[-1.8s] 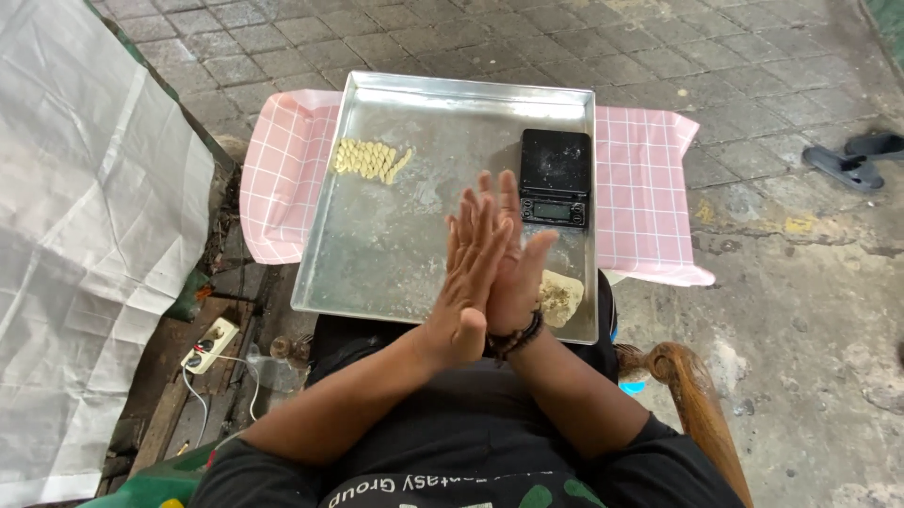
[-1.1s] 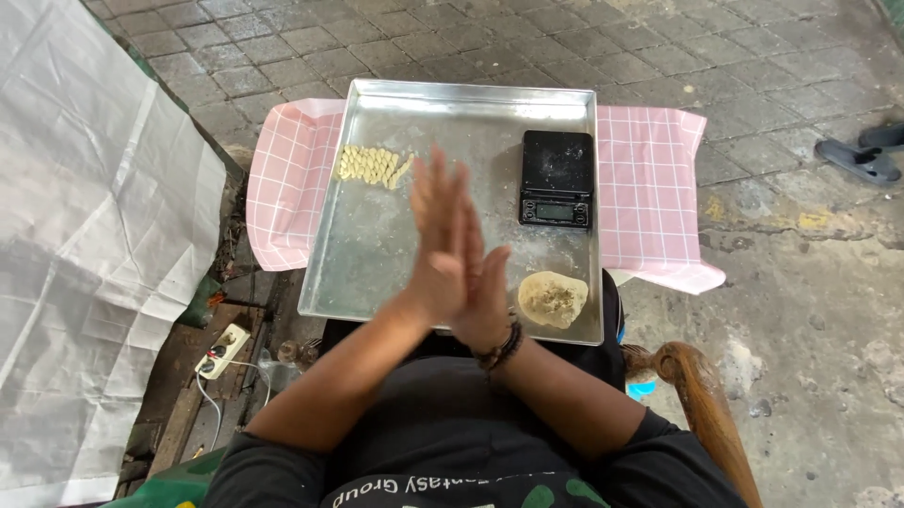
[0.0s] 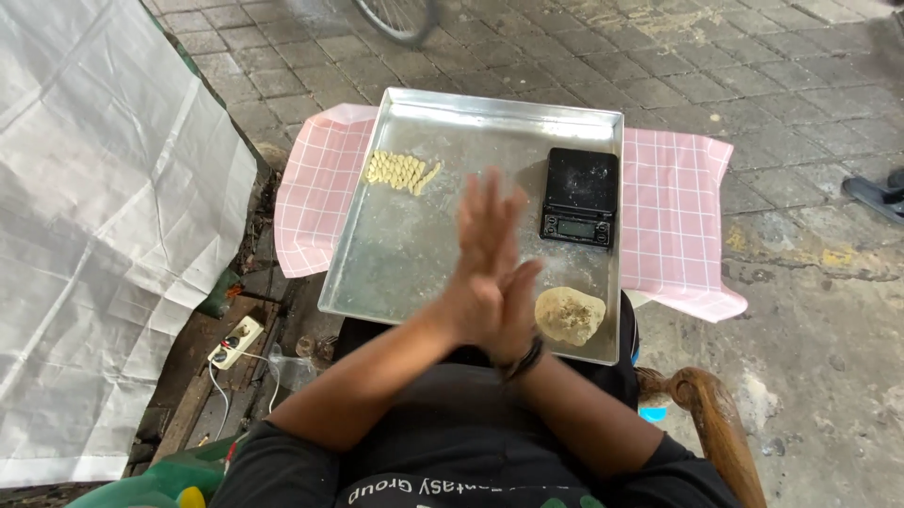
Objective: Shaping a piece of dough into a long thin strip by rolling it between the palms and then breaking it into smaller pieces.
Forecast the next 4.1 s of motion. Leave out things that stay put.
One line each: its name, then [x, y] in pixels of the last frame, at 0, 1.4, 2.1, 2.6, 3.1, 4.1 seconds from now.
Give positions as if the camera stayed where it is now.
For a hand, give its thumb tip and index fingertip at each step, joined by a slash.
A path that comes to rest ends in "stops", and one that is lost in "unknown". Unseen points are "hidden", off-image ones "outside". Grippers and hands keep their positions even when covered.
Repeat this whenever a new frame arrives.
left hand: [483, 293]/[524, 197] [504, 311]/[519, 222] [506, 342]/[539, 231] [476, 303]/[508, 198] [499, 319]/[532, 218] [505, 303]/[516, 220]
right hand: [538, 255]/[490, 218] [571, 243]/[524, 187] [517, 276]/[495, 213] [559, 257]/[523, 191] [557, 267]/[540, 190] [530, 267]/[525, 195]

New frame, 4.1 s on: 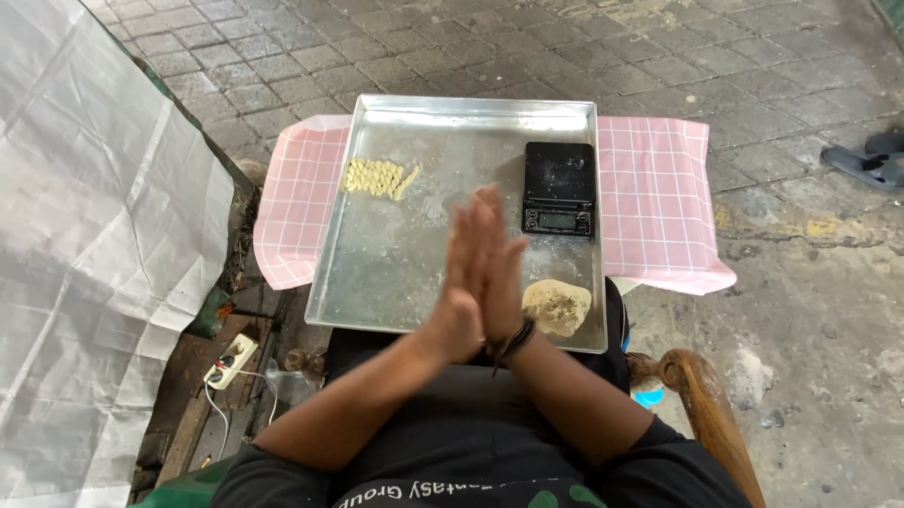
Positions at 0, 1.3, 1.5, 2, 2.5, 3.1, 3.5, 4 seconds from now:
small pale dough strip: hidden hidden hidden hidden hidden [485, 282] [478, 286] [466, 291]
left hand: [477, 300]/[482, 217] [468, 288]/[480, 208] [416, 240]/[422, 177] [415, 210]/[397, 175] [395, 249]/[407, 185] [454, 296]/[487, 209] [453, 313]/[487, 220] [423, 296]/[447, 197]
right hand: [502, 263]/[492, 191] [531, 229]/[500, 190] [454, 257]/[441, 211] [445, 242]/[428, 228] [448, 260]/[424, 221] [522, 251]/[495, 194] [506, 261]/[478, 199] [508, 259]/[479, 191]

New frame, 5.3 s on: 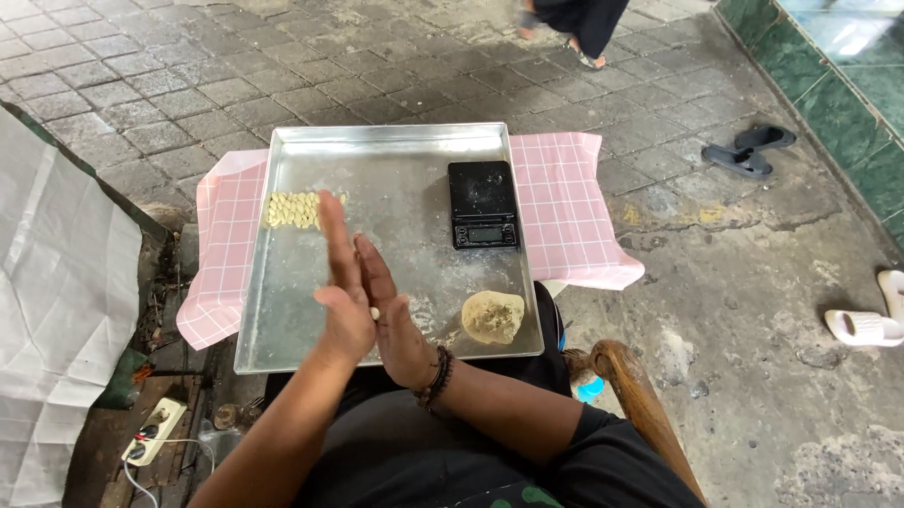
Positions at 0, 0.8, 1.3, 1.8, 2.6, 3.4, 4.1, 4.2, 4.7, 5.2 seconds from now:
small pale dough strip: [374, 312] [380, 316] hidden hidden hidden [400, 308] [413, 318] [388, 312] [396, 315] [398, 314]
left hand: [332, 308]/[339, 207] [348, 291]/[328, 208] [362, 320]/[373, 220] [391, 357]/[404, 249] [347, 309]/[356, 221] [371, 303]/[373, 221] [391, 342]/[405, 242] [385, 334]/[396, 238] [362, 308]/[368, 224] [396, 345]/[402, 245]
right hand: [414, 285]/[375, 234] [413, 288]/[379, 238] [411, 280]/[386, 230] [427, 264]/[405, 217] [447, 275]/[418, 216] [457, 253]/[424, 202] [464, 255]/[420, 216] [433, 286]/[394, 228] [434, 280]/[401, 225] [448, 257]/[422, 206]

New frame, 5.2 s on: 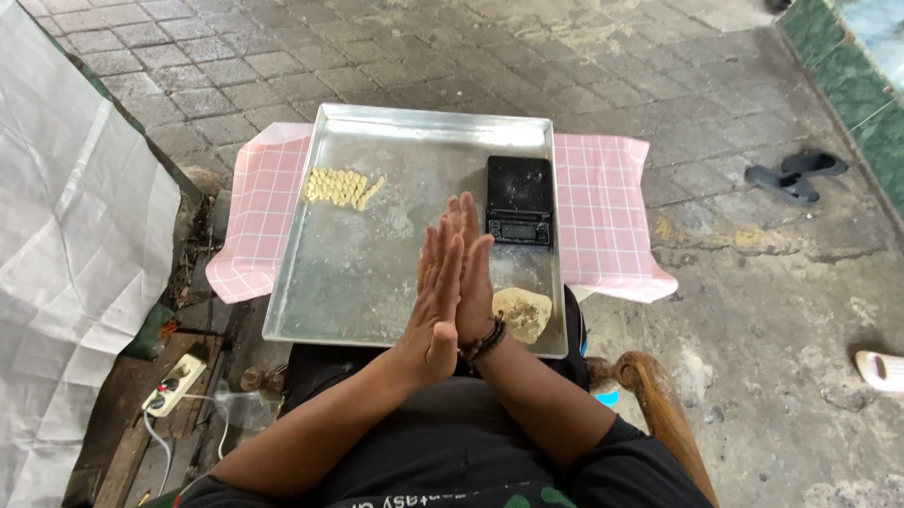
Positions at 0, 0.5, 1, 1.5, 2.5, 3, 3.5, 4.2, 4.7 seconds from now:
small pale dough strip: [436, 297] [439, 296] [428, 291] [414, 282] [389, 264] [402, 264] [409, 274] [406, 275] [414, 275]
left hand: [437, 326]/[452, 228] [430, 315]/[442, 225] [396, 272]/[407, 193] [434, 311]/[452, 226] [352, 223]/[372, 192] [382, 246]/[398, 239] [410, 284]/[408, 265] [409, 279]/[411, 270] [403, 280]/[408, 273]
right hand: [491, 246]/[469, 192] [475, 266]/[454, 210] [508, 241]/[484, 189] [475, 219]/[464, 186] [414, 254]/[414, 225] [406, 271]/[410, 253] [421, 274]/[422, 263] [415, 277]/[414, 267] [424, 275]/[425, 267]

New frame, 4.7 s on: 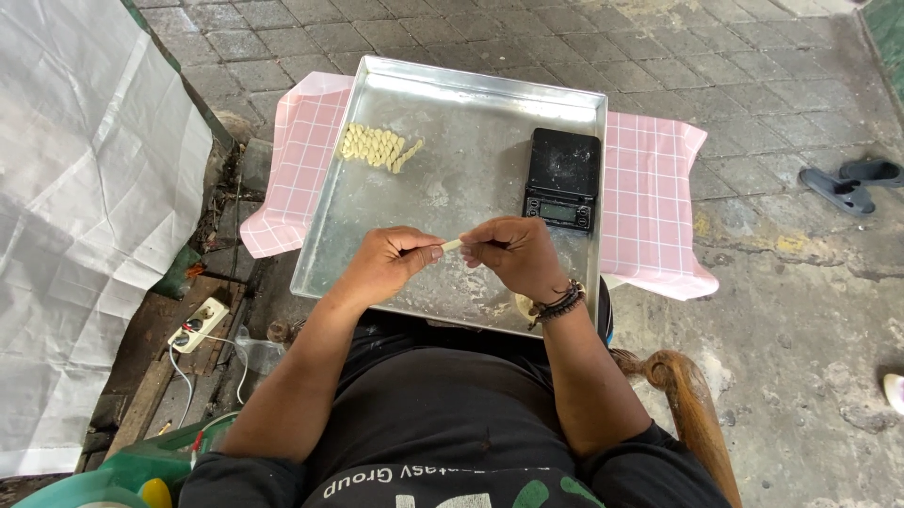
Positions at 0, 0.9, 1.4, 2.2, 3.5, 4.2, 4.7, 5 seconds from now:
right hand: [461, 246]/[463, 238] [454, 251]/[453, 237] [451, 259]/[452, 241] [449, 258]/[450, 242] [448, 249]/[449, 242] [443, 255]/[444, 242] [441, 255]/[441, 241] [438, 256]/[437, 242]

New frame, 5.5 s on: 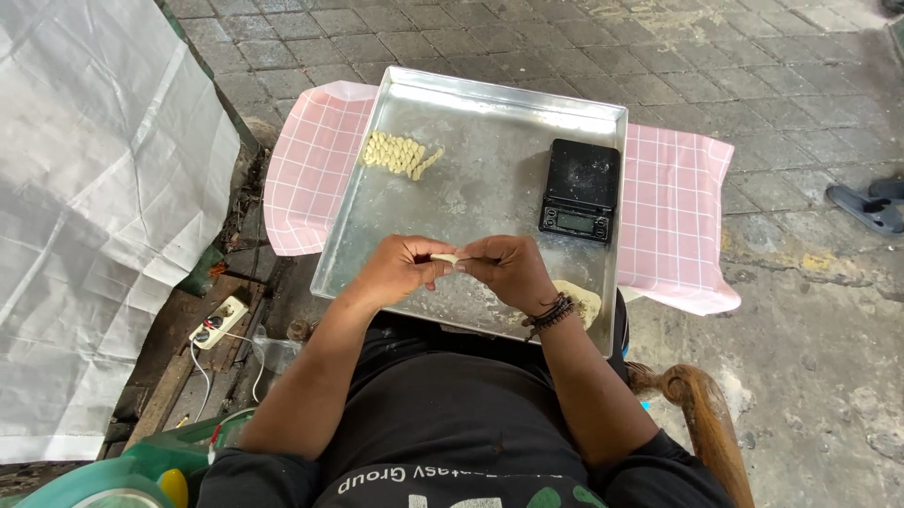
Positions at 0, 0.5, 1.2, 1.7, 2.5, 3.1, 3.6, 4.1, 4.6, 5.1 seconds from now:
left hand: [455, 266]/[459, 246] [445, 256]/[449, 245] [452, 260]/[453, 242] [447, 256]/[450, 245] [446, 260]/[445, 248] [445, 271]/[445, 258] [445, 272]/[446, 261] [451, 276]/[451, 268] [448, 273]/[447, 261] [460, 279]/[460, 273]

